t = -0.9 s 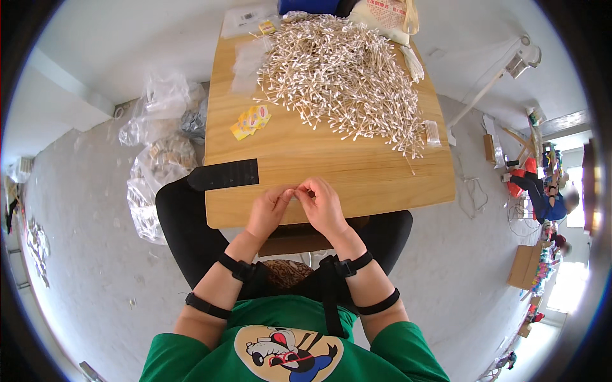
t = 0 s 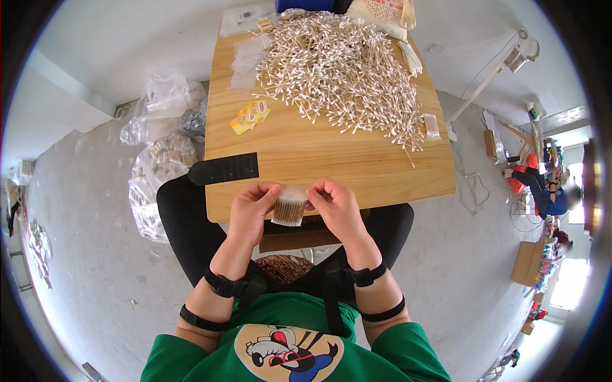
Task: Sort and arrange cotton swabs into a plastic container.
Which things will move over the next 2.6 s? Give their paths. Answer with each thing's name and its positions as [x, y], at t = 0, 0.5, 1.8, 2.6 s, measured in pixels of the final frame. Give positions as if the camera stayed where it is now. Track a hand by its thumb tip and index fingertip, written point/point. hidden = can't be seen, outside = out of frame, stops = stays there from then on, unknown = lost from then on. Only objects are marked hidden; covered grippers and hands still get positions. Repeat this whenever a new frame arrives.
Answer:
small clear bag of cotton swabs: [289, 207] [294, 212] [292, 190] [310, 194]
left hand: [274, 186]/[279, 185] [288, 203]/[287, 202] [286, 190]/[280, 187] [302, 188]/[309, 184]
right hand: [306, 192]/[308, 195] [304, 206]/[309, 204] [300, 188]/[306, 187] [311, 189]/[316, 191]

